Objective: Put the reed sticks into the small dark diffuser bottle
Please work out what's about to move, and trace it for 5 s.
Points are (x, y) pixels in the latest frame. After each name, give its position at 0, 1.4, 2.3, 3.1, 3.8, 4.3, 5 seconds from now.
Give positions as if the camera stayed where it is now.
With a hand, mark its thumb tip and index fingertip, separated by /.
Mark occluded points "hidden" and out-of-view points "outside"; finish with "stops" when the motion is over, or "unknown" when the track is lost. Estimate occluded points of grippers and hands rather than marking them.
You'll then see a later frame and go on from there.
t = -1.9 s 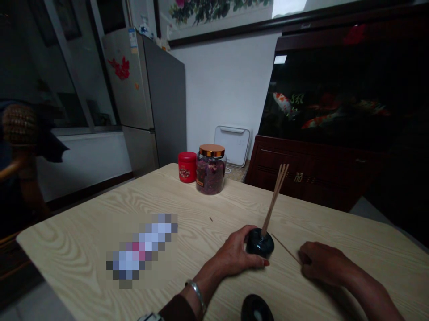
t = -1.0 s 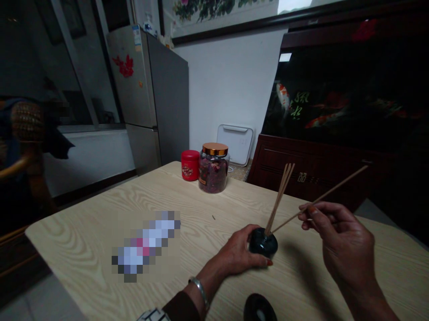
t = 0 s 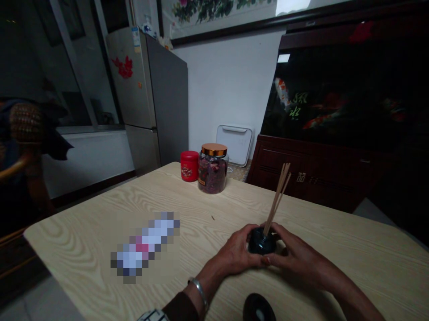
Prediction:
small dark diffuser bottle: (261, 243) (283, 232) (283, 232) (265, 253) (262, 254) stops
round dark bottle cap: (258, 309) (258, 309) (258, 309) (258, 309) (258, 309) (266, 273) (274, 233)
bunch of reed sticks: (277, 198) (300, 180) (300, 180) (302, 209) (316, 263) (330, 281) (330, 281)

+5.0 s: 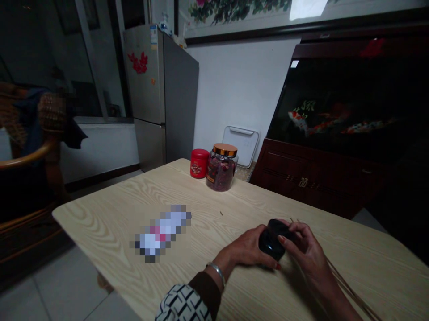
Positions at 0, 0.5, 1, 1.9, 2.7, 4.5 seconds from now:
small dark diffuser bottle: (269, 246) (270, 246) (272, 246) (271, 245) (269, 245) (296, 267)
round dark bottle cap: (280, 230) (280, 230) (280, 233) (278, 233) (278, 231) (303, 241)
left hand: (281, 273)/(276, 232) (280, 273)/(278, 233) (283, 274)/(277, 235) (282, 273)/(276, 235) (281, 269)/(277, 233) (276, 255)/(261, 256)
right hand: (282, 235)/(289, 229) (275, 238)/(277, 221) (316, 229)/(305, 220) (315, 227)/(308, 217) (273, 237)/(276, 223) (329, 256)/(311, 271)

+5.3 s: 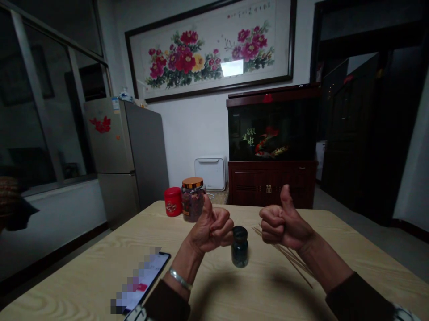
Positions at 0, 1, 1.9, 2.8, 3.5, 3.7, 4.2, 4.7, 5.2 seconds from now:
round dark bottle cap: (240, 234) (236, 231) (237, 234) (242, 223) (240, 299) stops
thin reed stick: hidden hidden hidden hidden hidden hidden (273, 236) (249, 200) (231, 210)
left hand: (208, 192)/(212, 227) (246, 259)/(241, 241) (245, 264)/(240, 243) stops
right hand: (282, 186)/(282, 221) (231, 236)/(236, 230) (235, 241)/(234, 231) (240, 234)/(237, 217) (260, 272)/(262, 267) (284, 249)/(288, 253) (274, 235)/(278, 242) (245, 211)/(250, 215) (243, 224)/(245, 228)

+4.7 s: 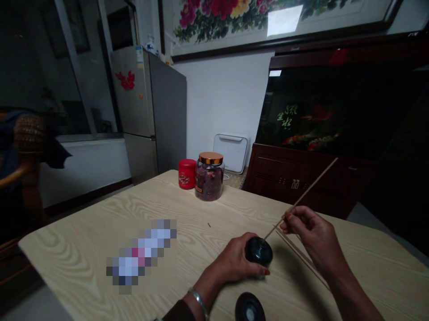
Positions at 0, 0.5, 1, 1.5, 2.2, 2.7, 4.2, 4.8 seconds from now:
thin reed stick: (300, 200) (263, 207) stops
thin reed stick: hidden hidden (317, 256) (317, 243) (301, 200) (273, 209) stops
thin reed stick: hidden hidden hidden hidden hidden hidden (314, 248) (308, 204)
right hand: (284, 212)/(287, 218) (275, 226)/(275, 232) (319, 252)/(323, 257) (313, 233)/(319, 242) (291, 210)/(290, 211) (268, 225)/(268, 230) (307, 235)/(309, 240) (300, 209)/(301, 209)

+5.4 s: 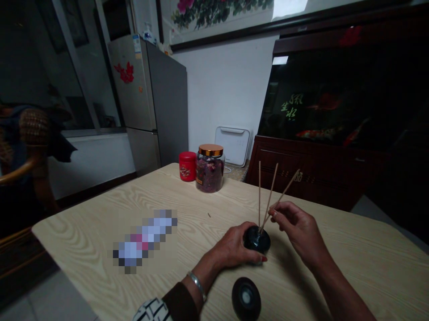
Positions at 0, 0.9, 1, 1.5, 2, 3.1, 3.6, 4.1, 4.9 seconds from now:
thin reed stick: hidden (304, 252) (303, 252) (311, 220) (311, 194) (278, 199) stops
thin reed stick: hidden hidden hidden hidden hidden (301, 250) (299, 249) (293, 232) (281, 199)
right hand: (271, 210)/(272, 212) (309, 251)/(308, 252) (308, 252)/(307, 253) (308, 218)/(312, 223) (301, 199)/(304, 202) (305, 249)/(305, 249) (306, 250)/(301, 250) unknown

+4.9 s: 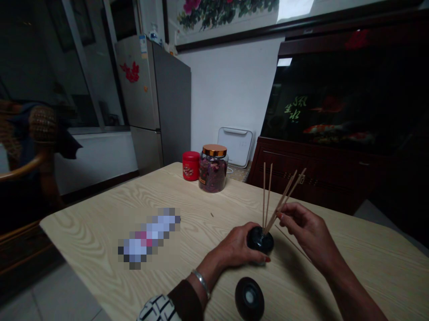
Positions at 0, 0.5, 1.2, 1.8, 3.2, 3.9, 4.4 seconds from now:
small dark diffuser bottle: (260, 242) (260, 242) (260, 242) (260, 242) (259, 240) (263, 211) (263, 211)
thin reed stick: (264, 196) (264, 196) (264, 196) (264, 196) (260, 195) (267, 175) (267, 175)
thin reed stick: (295, 244) (295, 244) (306, 243) (317, 196) hidden hidden hidden
left hand: (271, 266)/(264, 233) (271, 266)/(264, 233) (271, 266)/(265, 234) (270, 265)/(264, 233) (265, 273)/(256, 216) (255, 240)/(252, 226) (263, 238)/(253, 244)
right hand: (278, 212)/(279, 212) (303, 238)/(305, 243) (307, 242)/(310, 245) (307, 202)/(309, 200) (261, 250)/(255, 230) (270, 218)/(275, 213) (308, 237)/(309, 256)

